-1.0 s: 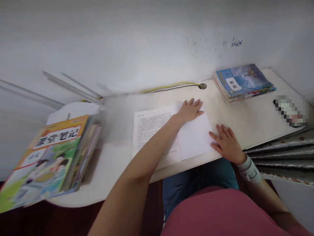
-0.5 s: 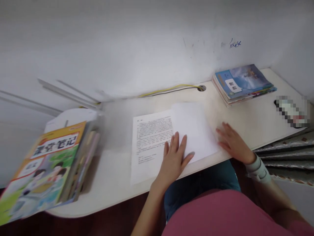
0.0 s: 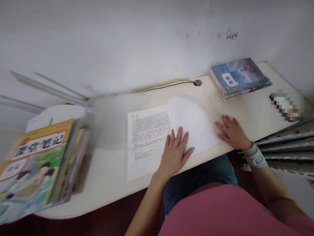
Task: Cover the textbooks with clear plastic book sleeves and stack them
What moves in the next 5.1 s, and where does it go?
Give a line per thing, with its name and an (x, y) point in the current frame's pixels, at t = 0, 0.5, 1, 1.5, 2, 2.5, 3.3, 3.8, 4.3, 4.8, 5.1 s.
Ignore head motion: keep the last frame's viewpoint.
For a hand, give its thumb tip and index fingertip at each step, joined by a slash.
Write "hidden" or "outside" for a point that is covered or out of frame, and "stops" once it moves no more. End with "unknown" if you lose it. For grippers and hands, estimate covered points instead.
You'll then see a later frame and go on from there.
open textbook with white pages: (171, 134) (172, 133) (174, 131) (177, 131) (176, 130) (175, 129) (179, 129) (182, 128) (181, 129) (181, 127) (183, 127)
left hand: (191, 149)/(189, 132) (195, 147)/(191, 131) (199, 145)/(192, 129) (187, 140)/(179, 124) (145, 148)/(132, 136) (142, 149)/(132, 137) (143, 146)/(131, 134) (167, 140)/(155, 129) (153, 143)/(140, 132) stops
right hand: (218, 134)/(216, 123) (218, 134)/(216, 122) (218, 134)/(216, 122) (219, 134)/(217, 122) (191, 145)/(193, 130) (193, 144)/(198, 127) (195, 142)/(198, 127) (187, 143)/(188, 126) (188, 146)/(192, 127) (190, 144)/(195, 126) (192, 144)/(196, 125)

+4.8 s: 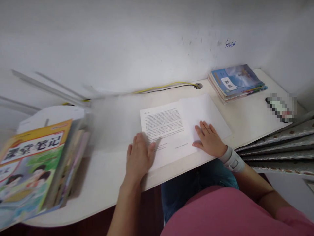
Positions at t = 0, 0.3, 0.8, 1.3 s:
left hand: (153, 145)/(141, 135) (153, 145)/(143, 135) (152, 145)/(146, 136) (153, 146)/(148, 137)

